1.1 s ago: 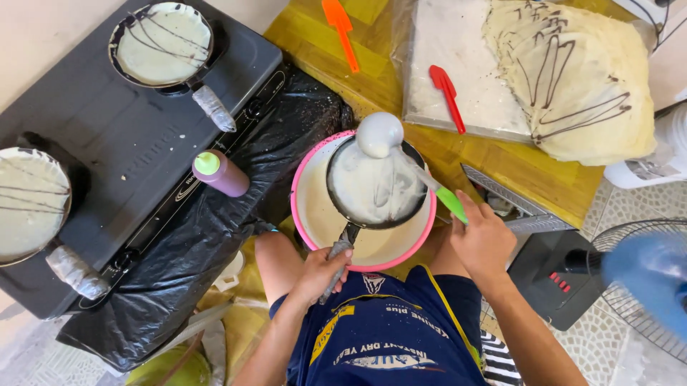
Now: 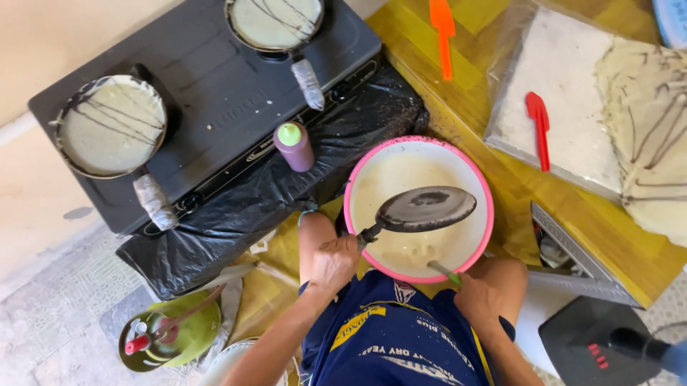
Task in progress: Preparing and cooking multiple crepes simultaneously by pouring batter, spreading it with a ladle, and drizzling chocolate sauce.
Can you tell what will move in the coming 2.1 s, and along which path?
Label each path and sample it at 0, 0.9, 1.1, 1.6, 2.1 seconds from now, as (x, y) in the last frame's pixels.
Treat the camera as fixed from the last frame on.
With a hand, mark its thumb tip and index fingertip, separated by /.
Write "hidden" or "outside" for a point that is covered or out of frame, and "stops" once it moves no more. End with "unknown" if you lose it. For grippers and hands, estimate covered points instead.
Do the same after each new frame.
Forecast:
small black crepe pan with wrapped handle: (424, 210) (329, 39) outside (299, 11) (299, 11)
small black crepe pan with wrapped handle: (275, 17) outside outside outside outside
left hand: (349, 241)/(349, 251) (344, 112)/(349, 129) (310, 61)/(319, 77) (281, 65)/(311, 79) (366, 181)/(386, 196)
right hand: (462, 291)/(458, 274) (352, 28)/(338, 39) (490, 109)/(461, 87) (648, 231)/(646, 236) outside

